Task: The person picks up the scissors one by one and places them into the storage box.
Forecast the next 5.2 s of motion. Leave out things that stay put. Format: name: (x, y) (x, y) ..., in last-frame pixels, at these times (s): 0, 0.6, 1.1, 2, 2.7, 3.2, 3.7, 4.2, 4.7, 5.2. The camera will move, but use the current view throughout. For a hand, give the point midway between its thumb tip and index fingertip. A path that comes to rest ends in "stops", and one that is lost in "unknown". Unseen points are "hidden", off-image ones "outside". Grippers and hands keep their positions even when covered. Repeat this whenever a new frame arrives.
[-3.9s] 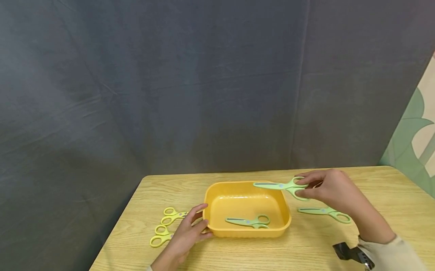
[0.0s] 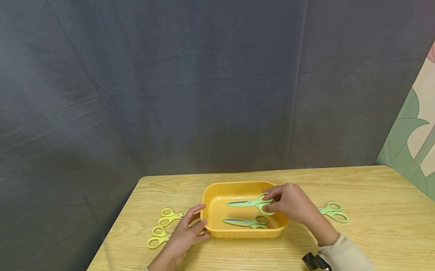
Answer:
light green scissors: hidden (253, 205) (253, 206) (253, 212) (253, 213) (251, 214) stops

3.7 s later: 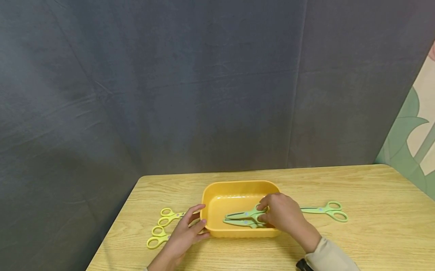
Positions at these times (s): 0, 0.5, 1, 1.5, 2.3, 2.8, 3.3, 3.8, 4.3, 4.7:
right hand: (263, 217) (263, 217) (264, 215) (263, 215) (264, 213) (262, 213) (266, 215) (263, 212) (272, 198) (286, 188)

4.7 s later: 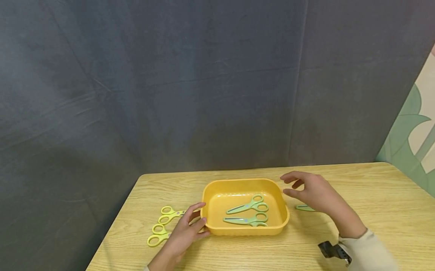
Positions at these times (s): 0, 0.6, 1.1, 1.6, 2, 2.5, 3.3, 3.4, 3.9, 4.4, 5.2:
light green scissors: (307, 209) (307, 209) (307, 209) (307, 209) (326, 211) (325, 211) (326, 205) (325, 204) (324, 203) stops
right hand: (287, 186) (314, 183) (334, 193) (342, 205) (340, 208) (339, 210) (337, 204) (337, 203) (336, 202) (334, 199) (334, 198)

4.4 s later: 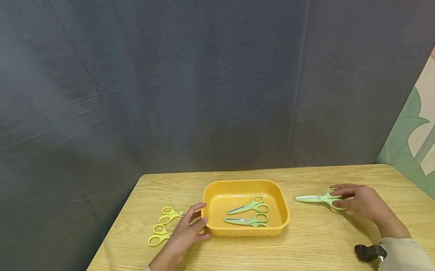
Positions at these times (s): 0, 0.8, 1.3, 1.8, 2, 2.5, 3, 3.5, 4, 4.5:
light green scissors: (322, 199) (322, 197) (323, 197) (323, 196) (323, 195) (322, 191) (322, 189) stops
right hand: (334, 200) (334, 199) (335, 199) (335, 197) (335, 196) (335, 193) stops

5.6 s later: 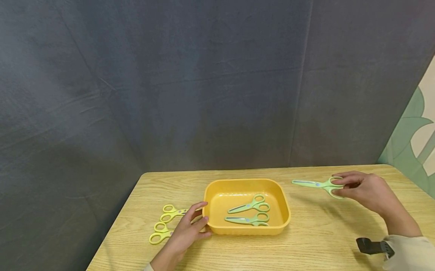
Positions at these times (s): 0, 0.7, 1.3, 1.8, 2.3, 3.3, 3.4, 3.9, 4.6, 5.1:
light green scissors: (321, 184) (320, 185) (318, 184) (317, 182) (316, 181) (313, 182) (312, 182) (310, 182) (308, 183) (305, 184)
right hand: (336, 188) (335, 187) (333, 186) (333, 184) (331, 184) (327, 184) (327, 184) (324, 184) (322, 185) (319, 185)

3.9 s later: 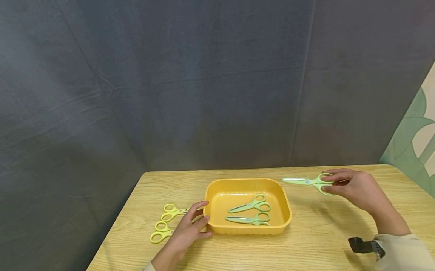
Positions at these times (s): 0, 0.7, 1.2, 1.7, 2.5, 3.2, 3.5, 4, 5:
light green scissors: (311, 182) (309, 183) (306, 184) (304, 184) (303, 183) (300, 184) (298, 185) (295, 186) (290, 190)
right hand: (325, 184) (323, 185) (320, 185) (318, 186) (317, 185) (315, 186) (313, 187) (310, 188) (304, 191)

